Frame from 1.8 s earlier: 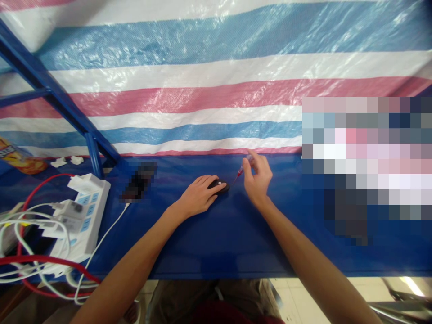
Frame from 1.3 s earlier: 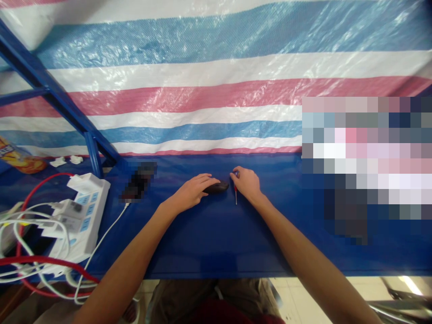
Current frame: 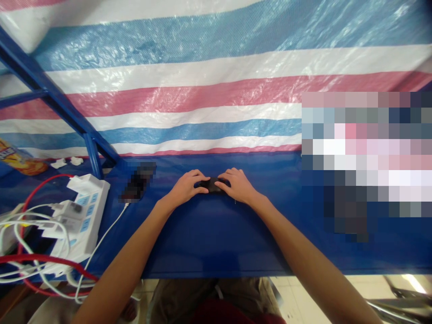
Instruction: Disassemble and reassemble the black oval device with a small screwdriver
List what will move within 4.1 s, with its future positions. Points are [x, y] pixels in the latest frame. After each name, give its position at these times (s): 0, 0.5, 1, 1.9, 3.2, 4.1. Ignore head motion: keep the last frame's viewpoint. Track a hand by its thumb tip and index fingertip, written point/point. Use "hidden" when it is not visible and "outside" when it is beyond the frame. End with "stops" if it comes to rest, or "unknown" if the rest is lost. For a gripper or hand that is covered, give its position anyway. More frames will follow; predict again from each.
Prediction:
small red-handled screwdriver: [235, 200] [235, 200] [235, 200] [235, 200] [234, 176] [236, 172]
left hand: [208, 190]/[210, 180] [204, 183]/[207, 182] [203, 181]/[207, 180] [209, 195]/[209, 180] [212, 190]/[218, 179] [215, 189]/[218, 177]
right hand: [216, 182]/[218, 180] [216, 182]/[216, 180] [215, 182]/[216, 180] [216, 182]/[217, 180] [235, 165]/[237, 159] [240, 160]/[245, 154]

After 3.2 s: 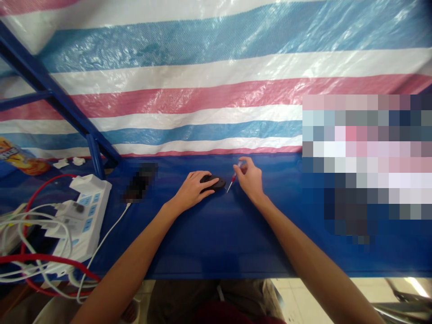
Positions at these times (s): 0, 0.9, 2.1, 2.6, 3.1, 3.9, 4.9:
small red-handled screwdriver: [235, 177] [238, 173] [239, 170] [233, 171] [231, 172] [231, 171] [244, 165]
left hand: [213, 191]/[219, 180] [216, 190]/[219, 178] [223, 196]/[223, 193] [216, 193]/[221, 182] [216, 193]/[223, 181] [213, 193]/[223, 181] [211, 188]/[216, 176]
right hand: [236, 166]/[238, 160] [242, 161]/[246, 156] [247, 159]/[252, 155] [238, 166]/[241, 158] [235, 169]/[232, 158] [237, 168]/[236, 154] [244, 161]/[244, 150]

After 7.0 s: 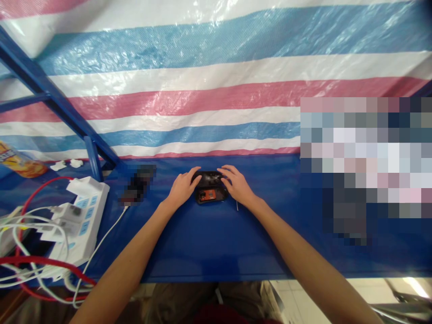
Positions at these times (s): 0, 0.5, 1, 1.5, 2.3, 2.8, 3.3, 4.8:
small orange circuit board: [209, 193] [209, 194] [212, 182] [211, 180] [212, 181] [212, 181] [209, 190] [209, 191]
left hand: [201, 176]/[200, 168] [207, 200]/[204, 193] [208, 185]/[208, 178] [207, 179]/[206, 174] [210, 183]/[209, 171] [208, 184]/[208, 177] [206, 194]/[204, 189] [204, 181]/[200, 186]
right hand: [224, 178]/[216, 170] [222, 179]/[217, 172] [214, 187]/[211, 176] [217, 178]/[214, 181] [219, 178]/[216, 177] [227, 170]/[222, 178] [224, 172]/[221, 179] [223, 179]/[220, 179]

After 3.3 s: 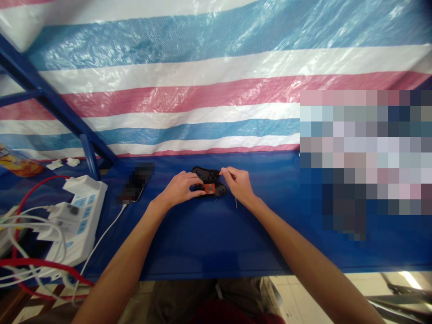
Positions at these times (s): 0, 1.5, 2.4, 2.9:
left hand: [205, 192]/[203, 186] [203, 179]/[199, 184] [204, 182]/[204, 163] [208, 192]/[207, 166]
right hand: [223, 170]/[220, 177] [222, 177]/[219, 176] [224, 166]/[225, 171] [212, 188]/[210, 173]

